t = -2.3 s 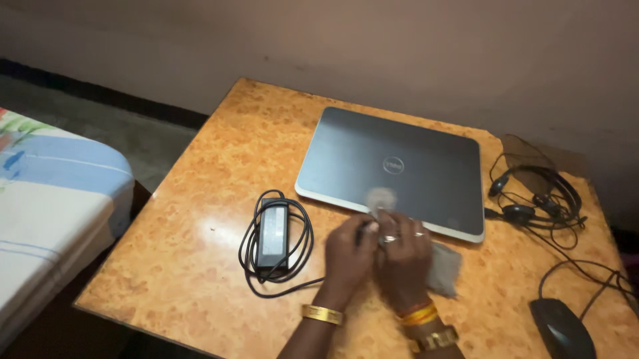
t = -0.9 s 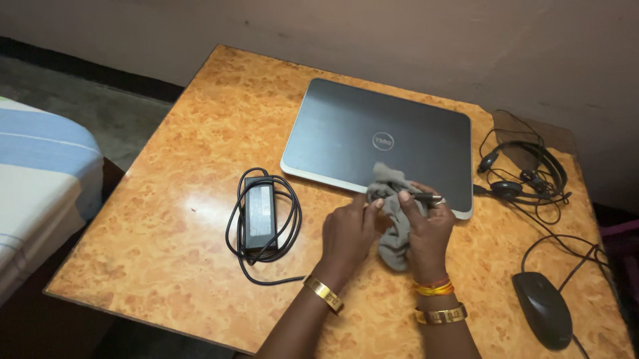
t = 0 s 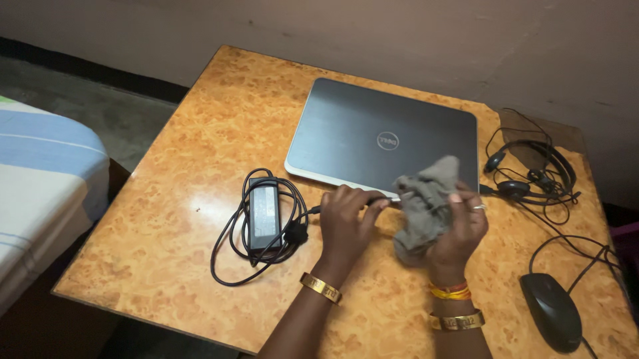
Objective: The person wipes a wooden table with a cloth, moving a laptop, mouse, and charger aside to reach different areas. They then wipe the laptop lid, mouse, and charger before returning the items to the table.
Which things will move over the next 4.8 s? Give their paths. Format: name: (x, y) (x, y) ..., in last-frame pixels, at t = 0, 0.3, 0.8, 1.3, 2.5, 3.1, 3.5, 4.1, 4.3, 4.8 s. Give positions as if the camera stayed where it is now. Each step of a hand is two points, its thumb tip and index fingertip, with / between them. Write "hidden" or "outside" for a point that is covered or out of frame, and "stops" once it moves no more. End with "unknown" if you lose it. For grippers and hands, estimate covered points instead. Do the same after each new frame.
gray cleaning cloth: (425, 207) (385, 226) (392, 228) (381, 227) (383, 227) (374, 212) (386, 225) (394, 230) (391, 233) (388, 245)
left hand: (388, 201)/(383, 196) (382, 200)/(378, 195) (379, 203)/(376, 196) (374, 197)/(373, 191) (376, 200)/(377, 193) (366, 196)/(369, 186) (382, 204)/(388, 188) (383, 215)/(387, 190) (384, 213)/(390, 188) (383, 208)/(388, 182)
right hand: (445, 192)/(445, 188) (391, 197)/(394, 197) (401, 194)/(402, 187) (388, 202)/(391, 189) (392, 199)/(394, 193) (382, 205)/(380, 191) (390, 202)/(392, 196) (400, 196)/(402, 193) (401, 195)/(400, 194) (398, 197)/(385, 200)

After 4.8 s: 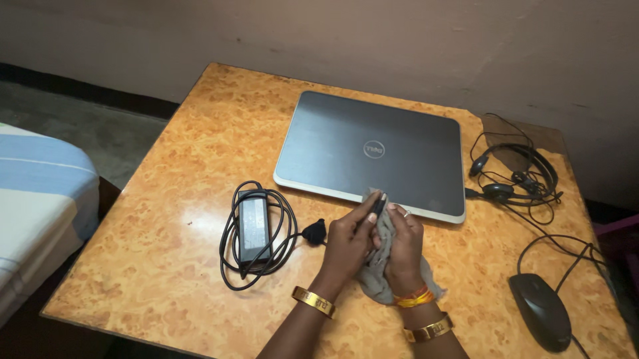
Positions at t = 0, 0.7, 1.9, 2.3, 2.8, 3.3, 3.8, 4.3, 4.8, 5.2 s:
gray cleaning cloth: (380, 253) (379, 251) (365, 266) (357, 270) (355, 263) (357, 262) (365, 244) (359, 258) (364, 256) (370, 265)
left hand: (375, 216)/(378, 191) (354, 215)/(356, 196) (364, 205)/(365, 203) (352, 201)/(349, 192) (345, 195)/(347, 194) (348, 196)/(351, 197) (348, 195)/(351, 197) (350, 198)/(355, 199) (353, 198)/(366, 197) (367, 202)/(371, 204)
right hand: (388, 206)/(376, 209) (382, 208)/(394, 198) (363, 211)/(369, 197) (357, 223)/(357, 206) (367, 215)/(375, 193) (356, 218)/(359, 214) (357, 224)/(358, 212) (361, 221)/(369, 214) (361, 221)/(366, 214) (371, 224)/(376, 219)

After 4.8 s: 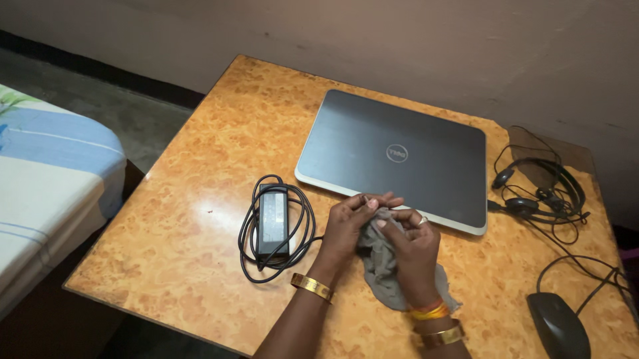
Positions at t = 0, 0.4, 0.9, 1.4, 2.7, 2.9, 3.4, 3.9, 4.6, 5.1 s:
gray cleaning cloth: (382, 259) (386, 269) (381, 270) (383, 265) (405, 250) (405, 250) (397, 243) (382, 244) (385, 259) (455, 339)
left hand: (376, 200)/(388, 201) (389, 205)/(392, 208) (380, 204)/(385, 205) (382, 204)/(387, 199) (401, 227)/(395, 224) (403, 225)/(396, 226) (394, 220)/(388, 219) (376, 216)/(381, 206) (322, 230)/(322, 205) (352, 310)/(376, 287)
right hand: (381, 224)/(387, 217) (390, 228)/(395, 223) (380, 230)/(388, 225) (395, 227)/(403, 219) (409, 214)/(419, 204) (415, 212)/(423, 203) (420, 212)/(411, 197) (385, 221)/(382, 211) (401, 220)/(407, 219) (497, 326)/(498, 317)

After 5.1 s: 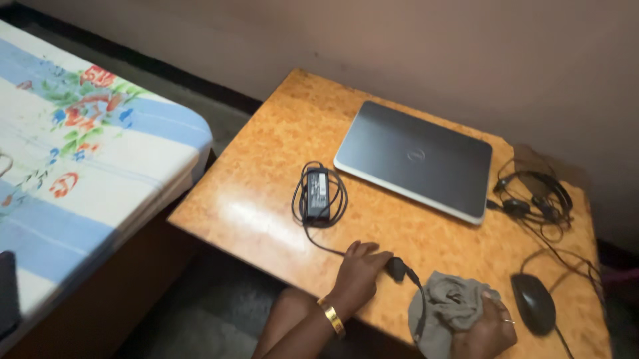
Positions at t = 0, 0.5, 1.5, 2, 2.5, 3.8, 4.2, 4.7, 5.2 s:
gray cleaning cloth: (449, 307) (426, 306) (378, 263) (383, 280) (475, 348) (381, 299) (388, 317) (347, 275) (382, 328)
black laptop charger with cable: (318, 194) (325, 205) (324, 194) (311, 215) stops
left hand: (372, 268)/(391, 253) (318, 241)/(289, 222) (280, 195)/(278, 199) (325, 179)/(321, 178) (457, 303)/(457, 284) (323, 275)/(327, 258) (326, 273)/(327, 259) (328, 274)/(329, 251) (327, 272)/(331, 258)
right hand: (482, 298)/(485, 293) (446, 269)/(448, 264) (311, 207)/(326, 204) (311, 220)/(321, 210) (531, 314)/(532, 323) (329, 267)/(329, 255) (336, 275)/(340, 269) (340, 261)/(343, 248) (335, 282)/(340, 270)

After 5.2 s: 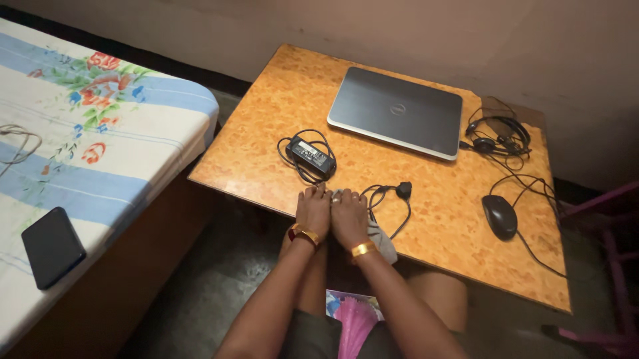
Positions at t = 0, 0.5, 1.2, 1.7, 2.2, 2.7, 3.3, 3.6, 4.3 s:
gray cleaning cloth: (377, 237) (353, 253) (381, 269) (419, 273) (393, 272) (475, 264) (410, 236) (409, 230) (401, 264)
black laptop charger with cable: (310, 156) (315, 159) (318, 164) (316, 162) (314, 165) (323, 167) (319, 163) stops
left hand: (328, 203)/(329, 192) (336, 207)/(338, 197) (333, 204)/(331, 204) (329, 200)/(329, 192) (379, 229)/(373, 229) (298, 166)/(298, 169) (398, 223)/(383, 223) (375, 212)/(361, 215) (338, 190)/(329, 189)
right hand: (335, 208)/(338, 199) (339, 215)/(348, 208) (370, 240)/(374, 232) (424, 239)/(422, 231) (397, 238)/(401, 226) (459, 248)/(460, 239) (409, 235)/(411, 224) (412, 236)/(417, 219) (409, 249)/(409, 239)

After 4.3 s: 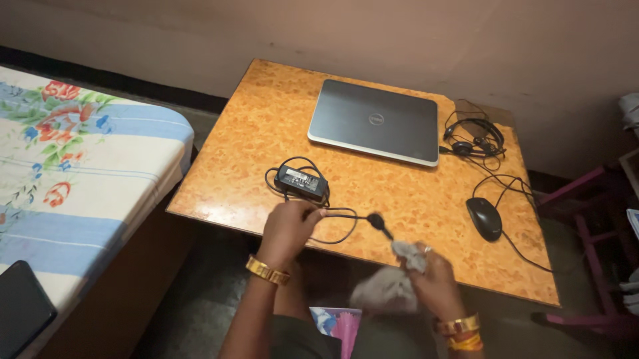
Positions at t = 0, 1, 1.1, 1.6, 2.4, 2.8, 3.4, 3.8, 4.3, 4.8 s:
gray cleaning cloth: (395, 279) (398, 254) (418, 256) (395, 231) (434, 230) (510, 216) (486, 219) (324, 208) (249, 159) (252, 156)
black laptop charger with cable: (301, 182) (312, 185) (312, 186) (304, 183) (304, 183) (309, 185) (291, 171) (265, 174) stops
left hand: (327, 210)/(317, 209) (388, 265)/(391, 257) (384, 258)/(390, 251) (356, 222)/(360, 209) (395, 268)/(411, 254) (291, 187)/(287, 151) (302, 174)/(292, 177) (260, 168)/(267, 170) (258, 175)/(263, 171) (259, 175)/(267, 171)
right hand: (402, 264)/(401, 253) (425, 227)/(409, 231) (454, 227)/(432, 225) (393, 232)/(397, 222) (440, 220)/(442, 206) (510, 211)/(525, 198) (483, 221)/(507, 210) (329, 203)/(329, 190) (252, 169)/(251, 147) (252, 170)/(248, 151)

